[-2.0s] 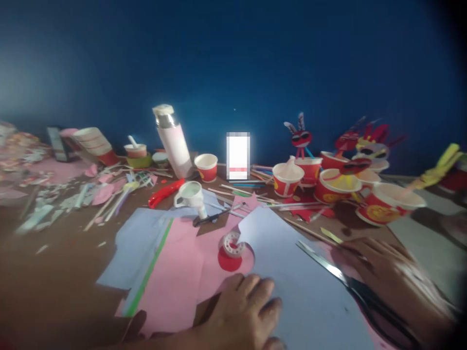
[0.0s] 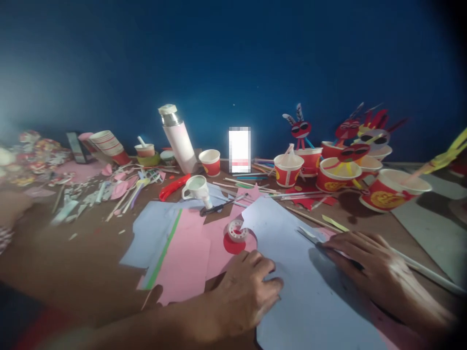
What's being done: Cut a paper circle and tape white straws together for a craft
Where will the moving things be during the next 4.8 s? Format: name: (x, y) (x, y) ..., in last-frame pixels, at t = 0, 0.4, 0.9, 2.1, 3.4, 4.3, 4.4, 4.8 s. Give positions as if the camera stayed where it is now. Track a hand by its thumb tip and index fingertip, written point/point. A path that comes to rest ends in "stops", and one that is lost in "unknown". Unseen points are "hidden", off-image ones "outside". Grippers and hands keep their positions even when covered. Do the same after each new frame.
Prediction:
red paper circle: (234, 244) (234, 244) (234, 244) (234, 244) (230, 250) (228, 257) stops
left hand: (282, 298)/(279, 289) (285, 311)/(273, 295) (286, 307)/(281, 284) (234, 248)/(235, 219) (233, 258)/(229, 242) (232, 265)/(229, 248) stops
right hand: (331, 255)/(323, 247) (329, 256)/(320, 248) (329, 256)/(321, 249) (329, 253)/(323, 249) (330, 254)/(322, 249) (283, 277)/(284, 271) (282, 277)/(282, 274) (318, 259)/(319, 263)

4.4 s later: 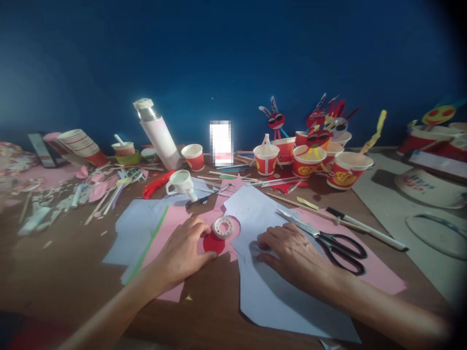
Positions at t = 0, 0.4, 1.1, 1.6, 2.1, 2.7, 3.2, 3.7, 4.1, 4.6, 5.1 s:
red paper circle: (214, 244) (213, 243) (208, 248) (209, 247) (206, 254) (256, 260) (261, 261) stops
pale blue paper circle: hidden hidden (314, 199) (282, 185) stops
pink paper stack with green edge: (171, 231) (171, 231) (171, 231) (171, 231) (171, 231) (171, 231) (171, 231) (171, 231) (171, 231) (188, 243) (187, 240)
left hand: (217, 251)/(214, 234) (219, 249)/(215, 233) (214, 257)/(212, 235) (215, 253)/(212, 241) (210, 259)/(208, 244) (262, 273)/(263, 248) (255, 266)/(256, 245) (171, 281)/(172, 267) (178, 303)/(180, 275) (182, 274)/(180, 254) (173, 273)/(177, 267)
right hand: (263, 254)/(263, 251) (291, 233)/(292, 237) (327, 197)/(328, 197) (324, 198)/(323, 193) (305, 213)/(302, 209) (301, 222)/(296, 216) (300, 226)/(293, 221) (298, 229)/(291, 226) (296, 231)/(290, 227) stops

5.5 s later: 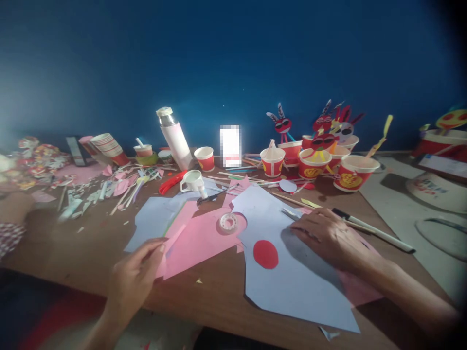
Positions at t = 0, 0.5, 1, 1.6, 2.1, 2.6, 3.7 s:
roll of clear tape: (228, 223) (228, 223) (238, 218) (287, 222) (285, 225) stops
pink paper stack with green edge: (198, 239) (198, 240) (200, 239) (212, 239) (210, 245) (211, 243) (203, 247)
left hand: (163, 249)/(165, 246) (160, 267)/(169, 260) (165, 257)/(171, 253) (198, 267)/(211, 269) (189, 275)/(204, 277) (183, 269)/(196, 276) (194, 207)/(198, 205)
right hand: (297, 228)/(292, 229) (247, 232)/(248, 220) (233, 226)/(236, 210) (288, 228)/(286, 207) (284, 231)/(281, 214) (284, 232)/(281, 215) (318, 210)/(316, 214)

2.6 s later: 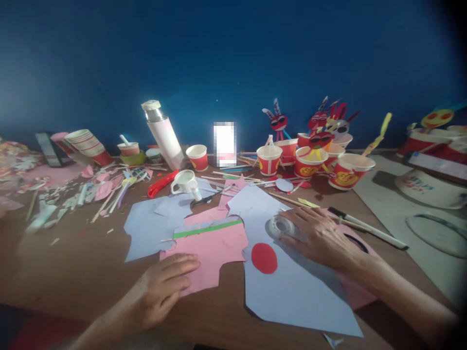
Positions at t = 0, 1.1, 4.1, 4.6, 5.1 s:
pink paper stack with green edge: (207, 250) (198, 255) stops
small white glue bottle: (197, 194) (197, 194) hidden hidden (159, 294)
left hand: (176, 282)/(191, 290) (187, 212)/(192, 210) unknown
right hand: (283, 235)/(280, 216) (317, 210)/(314, 215) (342, 205)/(339, 204) (338, 200)/(337, 202) (278, 198)/(275, 201)

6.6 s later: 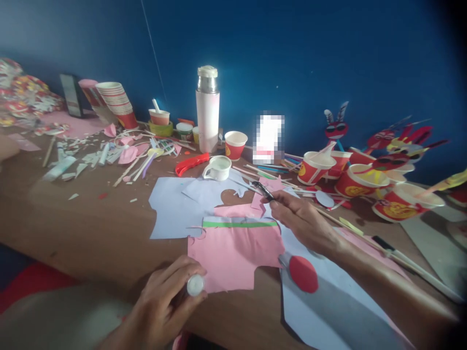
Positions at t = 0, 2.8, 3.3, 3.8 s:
black and clear pen: (264, 192) (359, 236) (318, 276) hidden
left hand: (198, 285)/(204, 280) (240, 203)/(249, 197) (191, 287)/(205, 234) (198, 292)/(204, 251)
right hand: (271, 202)/(264, 207) (350, 247)/(326, 211) (329, 270)/(312, 239) unknown

